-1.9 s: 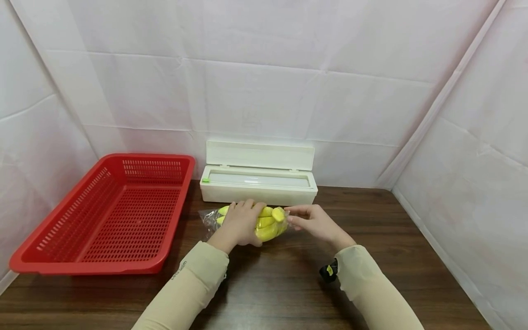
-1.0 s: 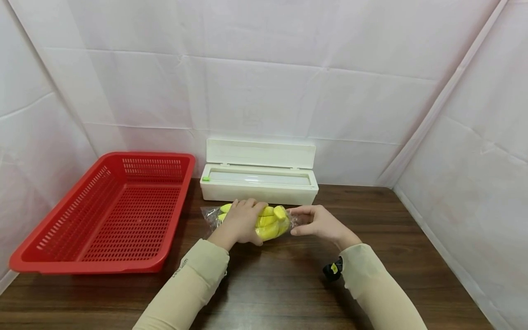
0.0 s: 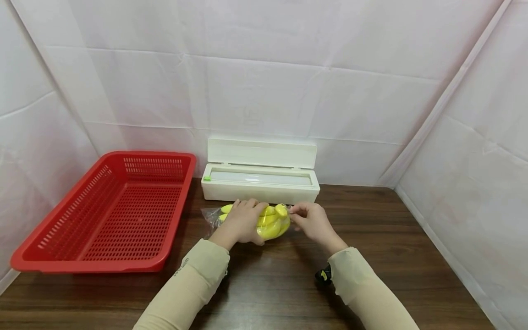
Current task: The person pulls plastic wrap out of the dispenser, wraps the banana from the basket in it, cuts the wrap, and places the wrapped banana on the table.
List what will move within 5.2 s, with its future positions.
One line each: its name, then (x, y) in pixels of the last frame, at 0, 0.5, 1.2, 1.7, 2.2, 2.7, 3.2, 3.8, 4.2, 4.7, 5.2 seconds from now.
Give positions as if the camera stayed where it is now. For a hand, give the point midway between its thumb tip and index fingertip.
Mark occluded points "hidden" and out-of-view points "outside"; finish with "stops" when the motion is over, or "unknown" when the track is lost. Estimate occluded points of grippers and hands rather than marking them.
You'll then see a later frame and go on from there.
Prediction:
left hand: (273, 221) (272, 221) (273, 222) (273, 222) (274, 222) (274, 222) (270, 220) (249, 217) (237, 216) (229, 218) (229, 220)
right hand: (295, 213) (295, 210) (294, 209) (294, 210) (292, 209) (283, 213) (284, 210) stops

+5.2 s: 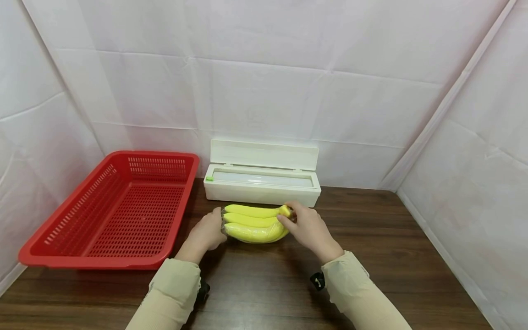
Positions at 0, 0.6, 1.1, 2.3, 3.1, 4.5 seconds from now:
left hand: (231, 220) (240, 215) (234, 223) (235, 217) stops

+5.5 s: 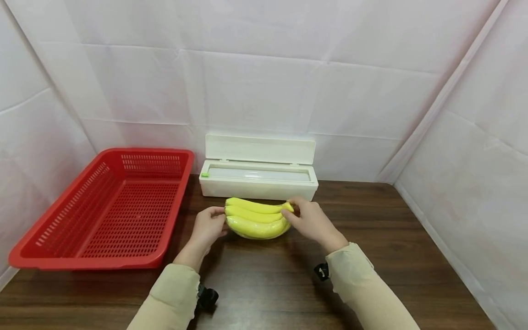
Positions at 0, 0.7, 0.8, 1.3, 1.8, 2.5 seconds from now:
plastic-wrapped yellow banana bunch: (257, 218) (258, 221) (259, 223) (264, 226) (268, 228) (269, 226)
left hand: (236, 211) (237, 212) (238, 216) (250, 234) (265, 247) (269, 245)
right hand: (290, 206) (290, 197) (290, 194) (283, 193) (277, 191) (276, 188)

